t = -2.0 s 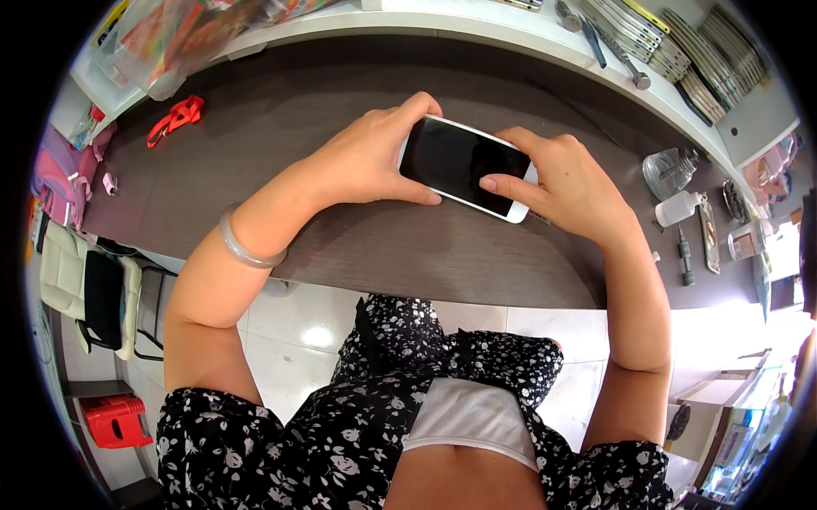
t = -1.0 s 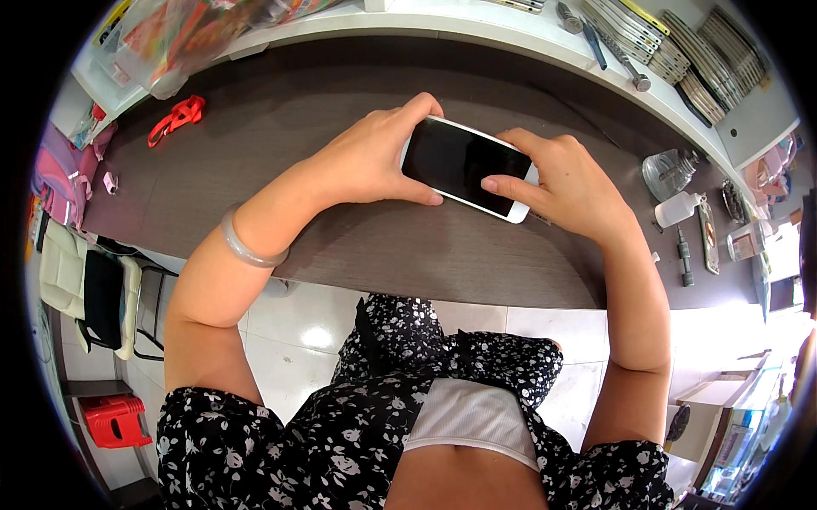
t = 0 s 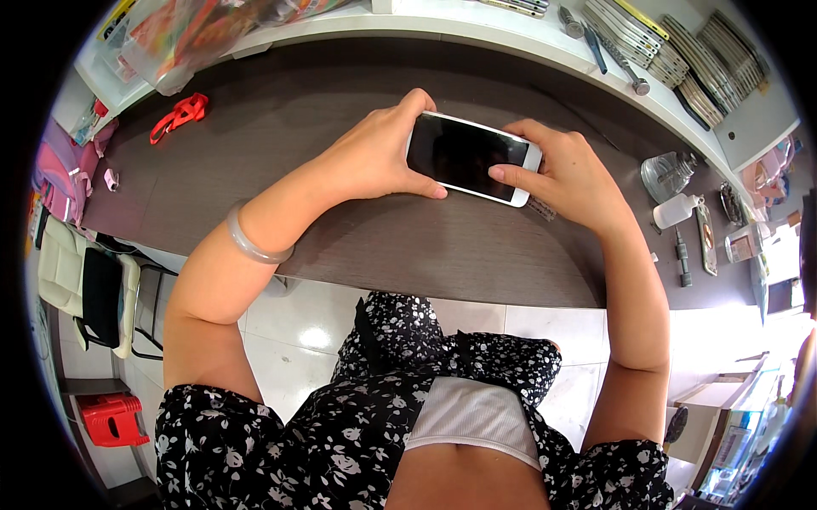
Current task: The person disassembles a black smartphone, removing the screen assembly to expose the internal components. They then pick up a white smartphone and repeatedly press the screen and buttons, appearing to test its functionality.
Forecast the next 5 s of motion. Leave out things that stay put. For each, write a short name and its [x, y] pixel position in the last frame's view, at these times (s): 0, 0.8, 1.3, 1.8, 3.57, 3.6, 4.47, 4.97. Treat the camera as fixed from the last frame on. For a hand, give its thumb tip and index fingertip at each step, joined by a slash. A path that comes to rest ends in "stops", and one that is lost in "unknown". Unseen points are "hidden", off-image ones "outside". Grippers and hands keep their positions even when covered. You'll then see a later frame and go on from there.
right hand: [495, 173]/[508, 141] [496, 179]/[507, 149] [493, 193]/[502, 156] [493, 193]/[502, 156] [490, 191]/[501, 155] stops

